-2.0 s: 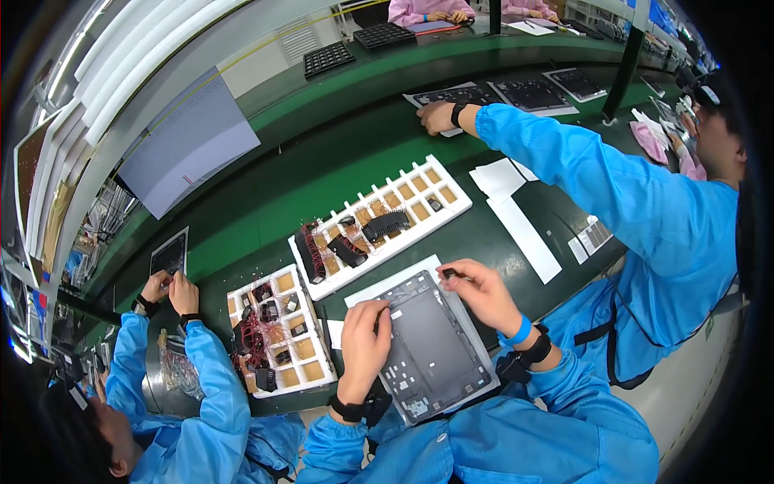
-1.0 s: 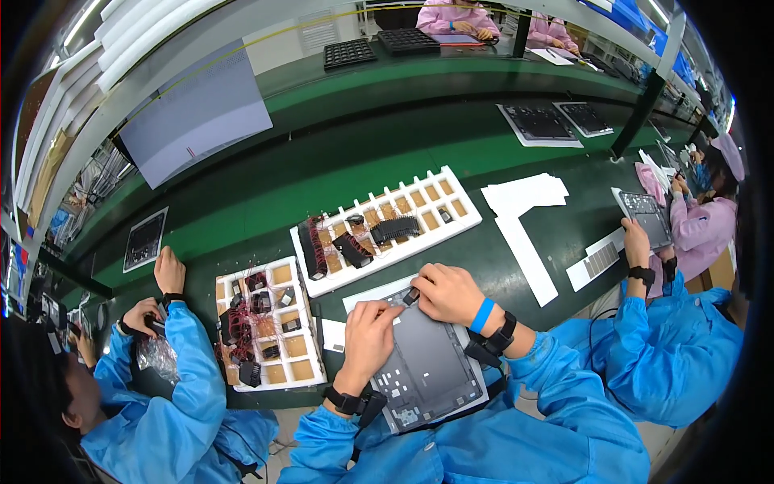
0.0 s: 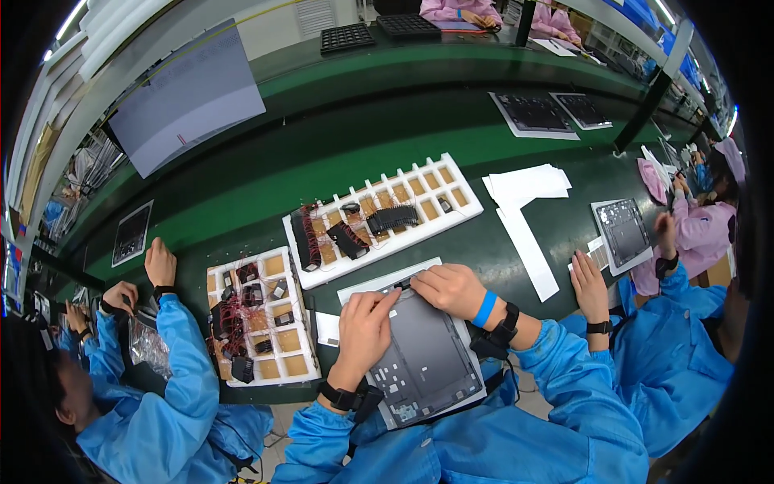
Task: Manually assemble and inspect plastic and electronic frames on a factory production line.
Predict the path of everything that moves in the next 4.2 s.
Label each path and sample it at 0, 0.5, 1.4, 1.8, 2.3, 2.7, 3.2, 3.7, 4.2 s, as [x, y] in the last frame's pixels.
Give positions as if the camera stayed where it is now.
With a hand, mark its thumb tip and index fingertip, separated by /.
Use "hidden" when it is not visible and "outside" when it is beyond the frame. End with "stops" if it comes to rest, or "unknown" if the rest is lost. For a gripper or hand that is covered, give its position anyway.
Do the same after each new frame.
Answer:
gray tablet housing on a white sheet: [418, 353] [418, 353] [418, 353] [431, 347] [441, 346] [426, 240] [283, 139] [249, 144] [249, 144]
left hand: [386, 313]/[397, 294] [385, 316]/[400, 290] [388, 307]/[385, 285] [366, 291]/[360, 283] [339, 282]/[331, 280] [238, 205]/[240, 210] [207, 194]/[205, 194] [204, 206]/[203, 198] [376, 366]/[372, 361]
right hand: [424, 289]/[420, 283] [418, 295]/[417, 282] [427, 295]/[427, 286] [489, 360]/[497, 369] [471, 364]/[461, 370] [465, 311]/[469, 308] [449, 325]/[453, 327] [451, 321]/[456, 324] [470, 199]/[473, 205]

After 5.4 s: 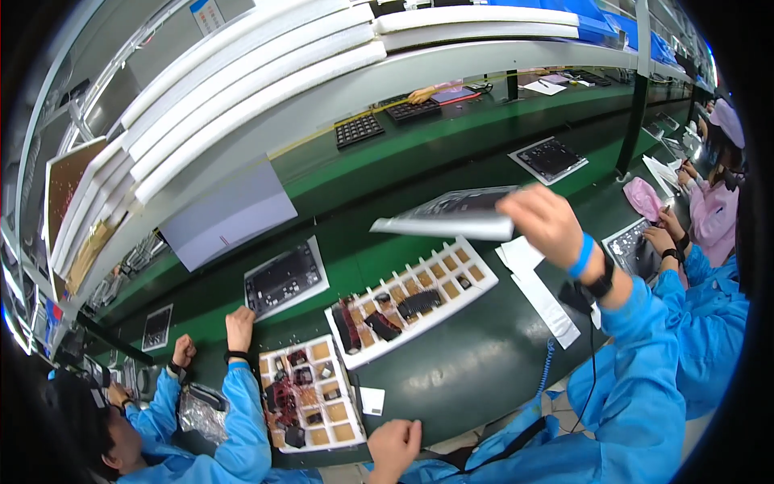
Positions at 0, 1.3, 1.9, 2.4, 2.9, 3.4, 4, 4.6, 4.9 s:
gray tablet housing on a white sheet: [457, 212] [453, 415] stops
small black speaker module: [463, 282] [475, 272] [441, 390] [428, 390] [424, 372] [421, 372] hidden hidden hidden
left hand: [415, 425]/[411, 427] [409, 414]/[398, 420] [434, 398]/[432, 386] [421, 390]/[420, 385] [417, 386]/[411, 377] [421, 396]/[421, 379] [347, 395]/[348, 386] [326, 387]/[321, 377] [324, 377]/[318, 362]
right hand: [520, 224]/[507, 208] [484, 279]/[482, 274] [458, 367]/[452, 371] [449, 399]/[437, 392] [443, 377]/[439, 373] [441, 378]/[434, 371] [442, 379]/[440, 365] [421, 373]/[423, 364] [419, 370]/[421, 360]

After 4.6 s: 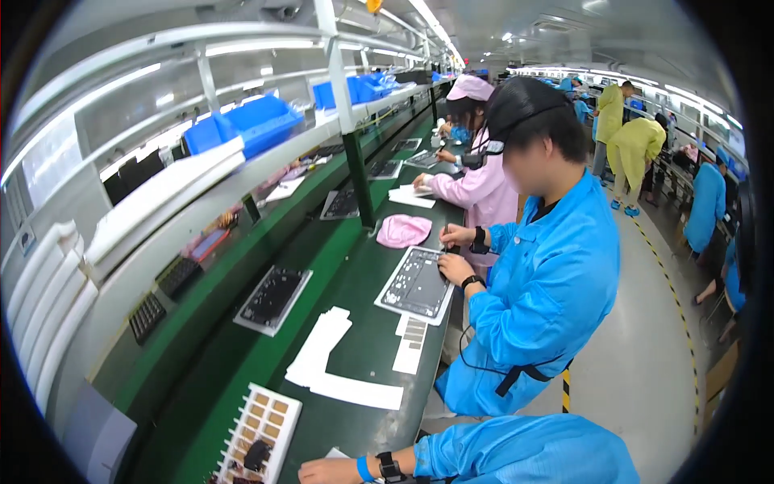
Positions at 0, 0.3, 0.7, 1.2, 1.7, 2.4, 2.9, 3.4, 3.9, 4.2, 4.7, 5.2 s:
small black speaker module: hidden hidden hidden hidden hidden outside outside outside [336, 480] [323, 475] [332, 467] hidden
left hand: outside outside outside outside outside outside outside outside outside outside/[318, 483] outside outside/[323, 478]
right hand: outside outside outside/[293, 482] [304, 464]/[302, 453] outside outside outside outside [353, 474]/[339, 475] [337, 468]/[328, 469] [342, 476]/[331, 470] [348, 481]/[331, 469]

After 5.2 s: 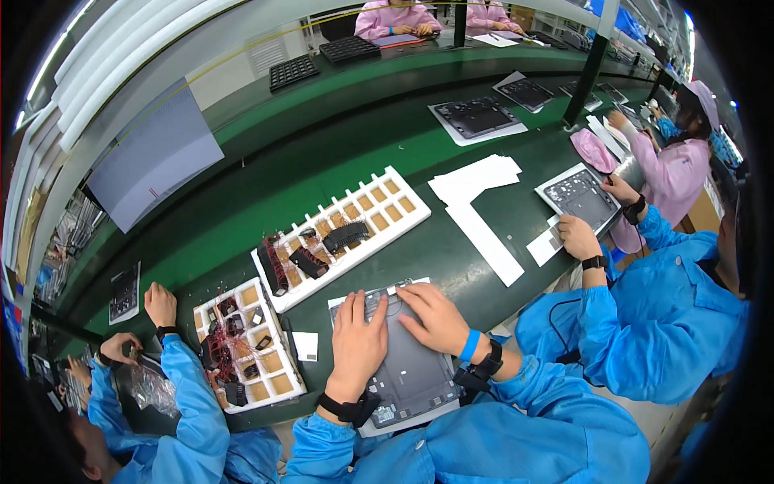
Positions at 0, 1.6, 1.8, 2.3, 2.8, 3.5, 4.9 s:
gray tablet housing on a white sheet: [402, 357] [409, 326] [332, 234] [257, 202] [162, 259] stops
gray tablet housing on a white sheet: [475, 116] [475, 116] [475, 116] [475, 116] [475, 116] [429, 122] [371, 377]
left hand: [382, 324]/[382, 299] [310, 264]/[314, 266] [242, 220]/[252, 228] [204, 222]/[211, 225] [235, 269]/[236, 265] [364, 366]/[358, 368] [343, 353]/[341, 326]
right hand: [403, 319]/[401, 296] [447, 330]/[430, 322] [458, 285]/[444, 299] [425, 322]/[437, 322] [437, 255]/[441, 260] [421, 157]/[422, 157] [486, 354]/[474, 346]

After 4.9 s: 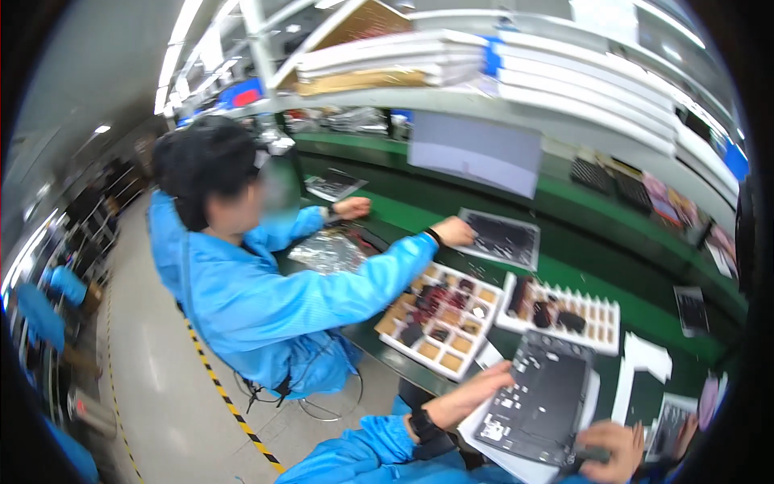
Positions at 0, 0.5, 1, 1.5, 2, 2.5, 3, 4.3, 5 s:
gray tablet housing on a white sheet: [538, 399] [522, 405] [527, 406] stops
small black speaker module: hidden hidden [476, 308] [476, 308] [478, 309] [482, 294] [514, 353] [543, 353] [555, 363]
left hand: [511, 380]/[512, 367] [487, 403]/[490, 393] [483, 402]/[481, 397] [463, 309]/[461, 302] [466, 307]/[461, 302] [470, 298]/[466, 293] [502, 350]/[500, 350] [520, 368]/[521, 360] [522, 377]/[546, 364]
right hand: [582, 447]/[583, 436] [548, 413]/[556, 402] [548, 422]/[554, 407] [544, 416]/[547, 409] [543, 415]/[546, 410] [544, 415]/[547, 409] [547, 411]/[549, 404] [547, 362]/[549, 362] [558, 380]/[558, 373]

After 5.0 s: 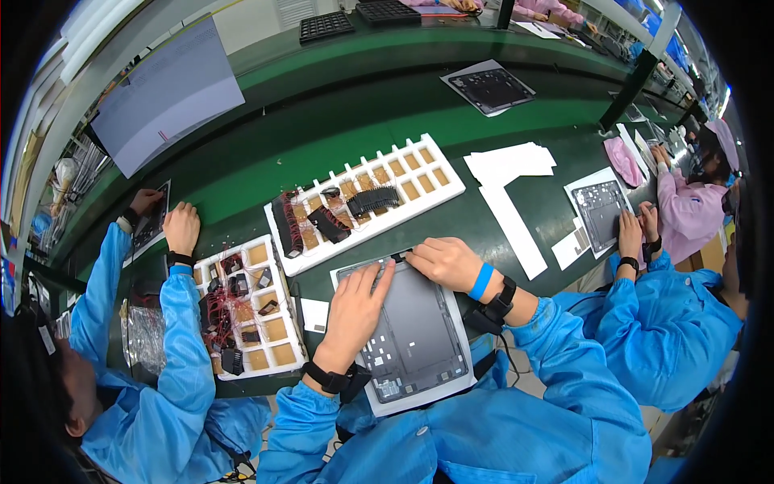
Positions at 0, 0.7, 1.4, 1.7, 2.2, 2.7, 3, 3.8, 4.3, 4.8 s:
left hand: [376, 293]/[391, 262] [368, 278]/[379, 259] [332, 239]/[324, 232] [334, 241]/[329, 235] [330, 246]/[335, 233] [332, 256]/[341, 237] [335, 244]/[333, 234] [337, 245]/[339, 233] [334, 247]/[338, 232] [331, 249]/[332, 236]

